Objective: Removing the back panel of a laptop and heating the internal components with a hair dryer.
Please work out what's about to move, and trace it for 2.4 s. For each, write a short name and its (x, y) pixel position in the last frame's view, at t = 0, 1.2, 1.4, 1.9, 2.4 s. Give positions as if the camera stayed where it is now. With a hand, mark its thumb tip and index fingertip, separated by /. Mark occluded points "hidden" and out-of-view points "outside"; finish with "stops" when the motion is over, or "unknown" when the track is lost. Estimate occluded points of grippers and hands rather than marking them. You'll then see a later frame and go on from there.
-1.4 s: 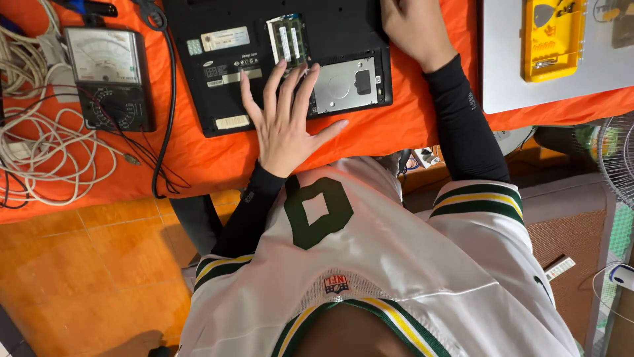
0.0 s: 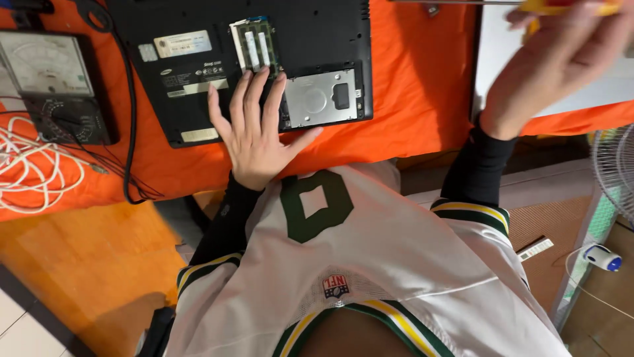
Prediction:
yellow and red screwdriver: (535, 6) (434, 83) (416, 92) (400, 96) (404, 114)
left hand: (320, 122)/(279, 76) (336, 119)/(286, 65) (335, 119)/(286, 63) (333, 123)/(285, 63) (268, 323)/(308, 308)
right hand: (577, 18)/outside (457, 89)/(457, 59) (428, 102)/(436, 61) (406, 96)/(411, 66) (419, 112)/(420, 84)

